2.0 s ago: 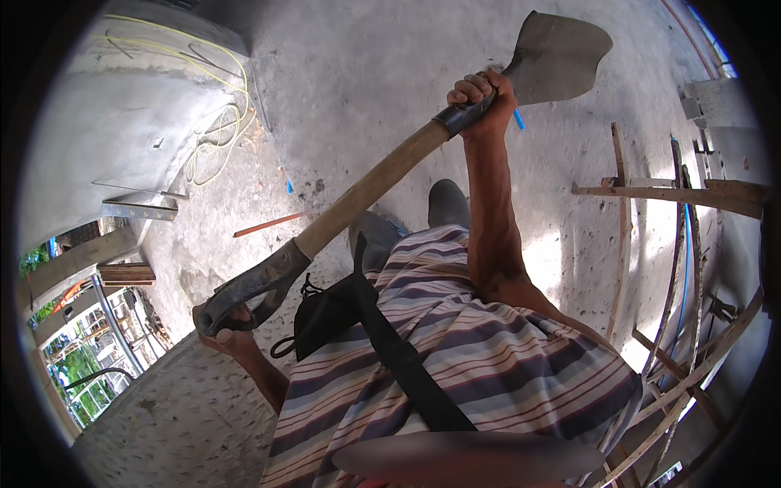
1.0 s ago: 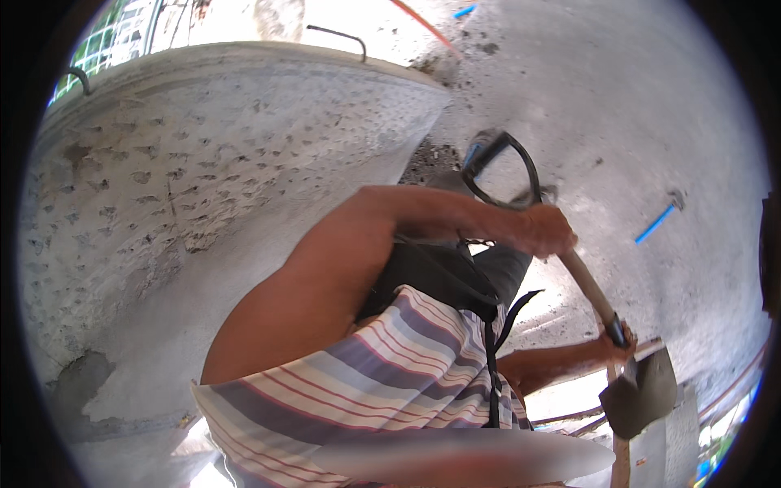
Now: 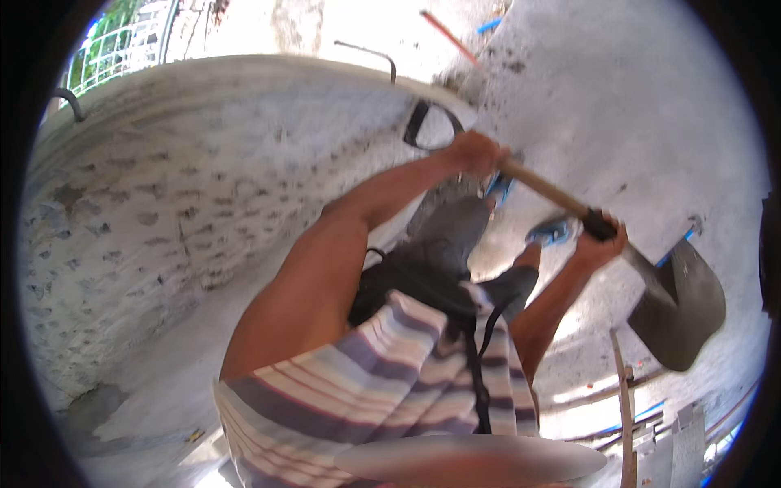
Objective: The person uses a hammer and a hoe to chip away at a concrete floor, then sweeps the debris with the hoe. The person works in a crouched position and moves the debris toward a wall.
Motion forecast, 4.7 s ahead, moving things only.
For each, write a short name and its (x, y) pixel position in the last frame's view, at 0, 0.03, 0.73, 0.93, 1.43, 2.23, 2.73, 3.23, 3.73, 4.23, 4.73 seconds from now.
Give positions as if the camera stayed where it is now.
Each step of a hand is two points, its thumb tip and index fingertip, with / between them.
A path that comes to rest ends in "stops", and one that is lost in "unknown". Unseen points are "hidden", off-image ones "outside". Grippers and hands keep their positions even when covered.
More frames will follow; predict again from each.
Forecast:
shovel with wooden shaft and black D-grip: (567, 203) (572, 206) (621, 273) (584, 232) (603, 243) (680, 219) (695, 177) (699, 179) (694, 189) (689, 193) (680, 174)
left hand: (493, 164)/(493, 161) (502, 170)/(503, 166) (563, 217)/(564, 214) (529, 198)/(533, 192) (507, 170)/(518, 170) (627, 169)/(634, 158) (657, 156)/(653, 148) (656, 160)/(655, 148) (642, 162)/(655, 154) (658, 179)/(664, 163) (677, 178)/(677, 165)
right hand: (623, 242)/(620, 238) (632, 252)/(629, 248) (670, 313)/(662, 309) (635, 264)/(634, 261) (657, 303)/(650, 259) (708, 265)/(699, 240) (716, 211)/(711, 195) (726, 213)/(721, 197) (726, 212)/(722, 207) (720, 215)/(717, 209) (704, 193)/(697, 184)

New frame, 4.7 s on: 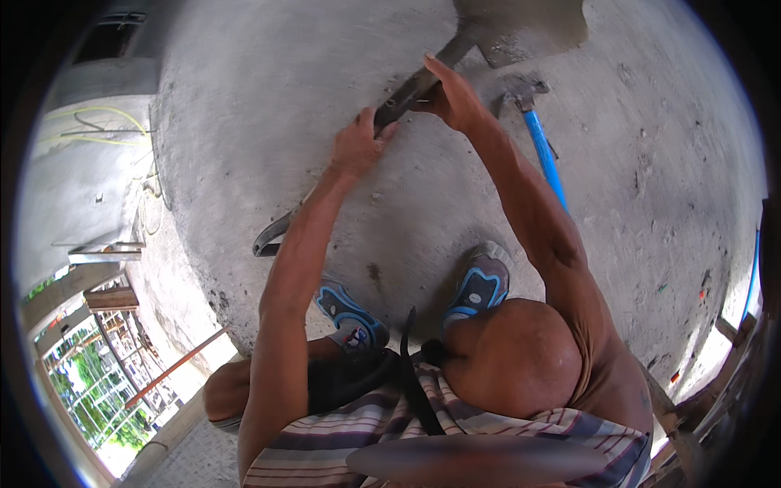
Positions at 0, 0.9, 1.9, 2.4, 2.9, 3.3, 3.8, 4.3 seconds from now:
shovel with wooden shaft and black D-grip: (382, 117) (402, 107) (367, 73) (384, 80) (403, 97) (406, 108) (415, 115) (222, 154)
claw hammer with blue handle: (541, 140) (541, 140) (541, 140) (541, 140) (541, 140) (541, 140) (541, 140) (517, 134)
small metal nail: (422, 101) (548, 140) (549, 104) (549, 108) (533, 116) (456, 105) hidden hidden
left hand: (394, 126)/(374, 113) (419, 115)/(398, 98) (379, 89)/(377, 78) (395, 93)/(380, 89) (406, 116)/(387, 106) (415, 123)/(392, 113) (421, 131)/(403, 117) (236, 169)/(231, 170)
right hand: (428, 55)/(414, 71) (555, 148)/(554, 144) (565, 111)/(559, 105) (565, 116)/(560, 109) (546, 118)/(540, 114) (470, 106)/(466, 103) (577, 146)/(581, 153) (567, 150)/(576, 149)

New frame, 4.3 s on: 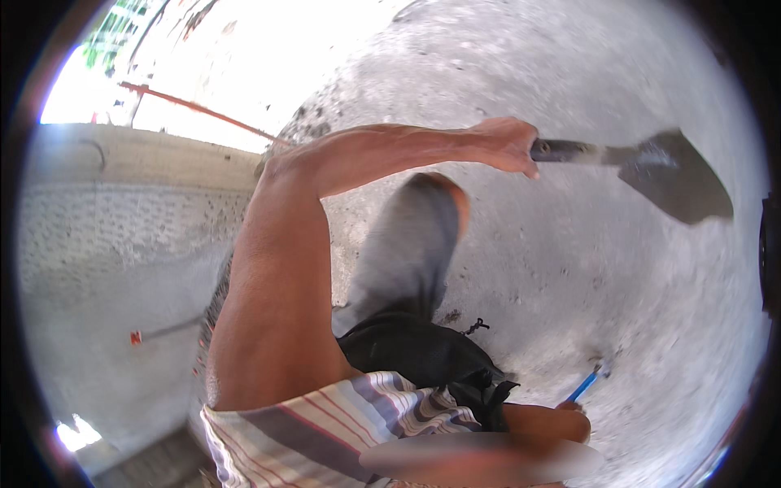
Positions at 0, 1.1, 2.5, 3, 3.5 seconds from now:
shovel with wooden shaft and black D-grip: (543, 150) outside outside outside outside
claw hammer with blue handle: (586, 383) (504, 73) hidden hidden hidden
left hand: (533, 176)/(521, 157) outside unknown
right hand: (573, 393)/(575, 397) (527, 77)/(534, 77) outside outside unknown

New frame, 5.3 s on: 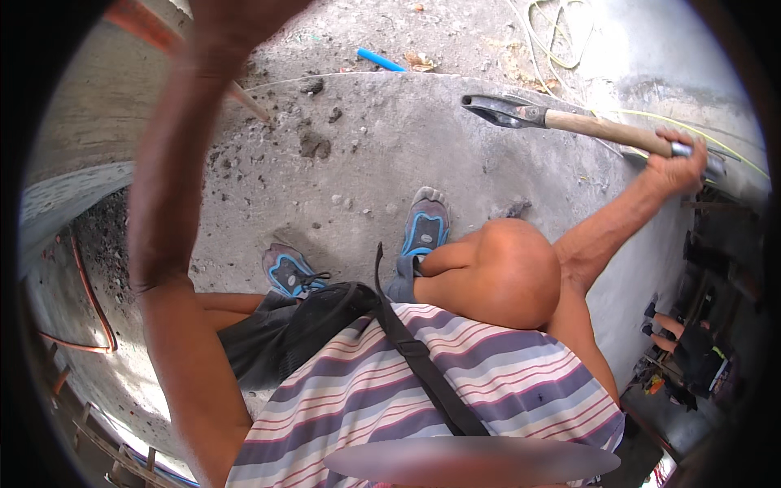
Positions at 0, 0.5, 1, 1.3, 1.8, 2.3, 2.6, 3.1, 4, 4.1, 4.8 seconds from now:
shovel with wooden shaft and black D-grip: (637, 139) (619, 219) (550, 193) (511, 185) (508, 160) (418, 122) (402, 113) (397, 121) (397, 93) (395, 92) (406, 97)
small metal nail: hidden hidden hidden hidden hidden hidden hidden (530, 238) (530, 238) (523, 225) (432, 94)
right hand: (695, 137)/(685, 142) (648, 233)/(641, 237) (581, 200)/(571, 202) (547, 185)/(540, 189) (557, 155)/(537, 148) (437, 72)/(433, 82) (417, 74)/(418, 80) (385, 134)/(406, 131) (507, 189)/(507, 189) (531, 221)/(532, 221) (436, 109)/(435, 105)

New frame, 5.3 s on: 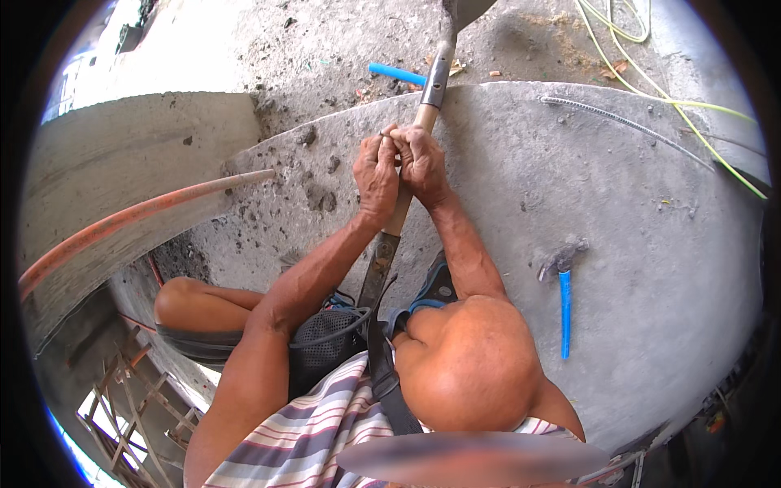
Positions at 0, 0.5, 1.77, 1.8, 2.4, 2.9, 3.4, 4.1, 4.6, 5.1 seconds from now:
claw hammer with blue handle: (566, 299) (566, 299) (566, 299) (566, 299) (566, 299) (566, 299) (572, 281) (486, 93) (455, 78) (494, 108)
small metal nail: (383, 134) (367, 141) (423, 77) (423, 76) (434, 85) (428, 84) (428, 81) (430, 81) stops
left hand: (388, 140)/(395, 130) (364, 119)/(372, 118) (431, 83)/(432, 79) (432, 83)/(432, 79) (436, 94)/(437, 85) (432, 94)/(433, 84) (434, 89)/(430, 83) (439, 91)/(436, 86) stops
right hand: (394, 142)/(395, 139) (382, 153)/(383, 145) (375, 177)/(373, 179) (375, 177)/(373, 178) (370, 180)/(368, 175) (564, 283)/(583, 283) (564, 283)/(567, 291) (496, 119)/(500, 74) (475, 103)/(471, 56) (501, 120)/(506, 90)

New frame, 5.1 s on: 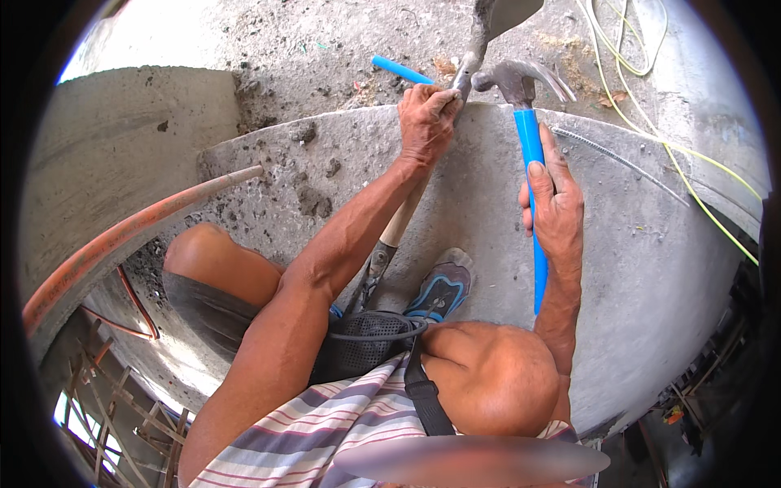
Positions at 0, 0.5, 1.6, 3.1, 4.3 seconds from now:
claw hammer with blue handle: (532, 152) (549, 175) (582, 140) (542, 152) (552, 147)
left hand: (459, 104)/(453, 96) (448, 94)/(447, 90) (456, 104)/(455, 97) (433, 108)/(436, 103) (431, 106)/(432, 105)
right hand: (533, 162)/(538, 130) (539, 177)/(551, 152) (572, 160)/(584, 110) (543, 163)/(551, 124) (563, 148)/(562, 125)

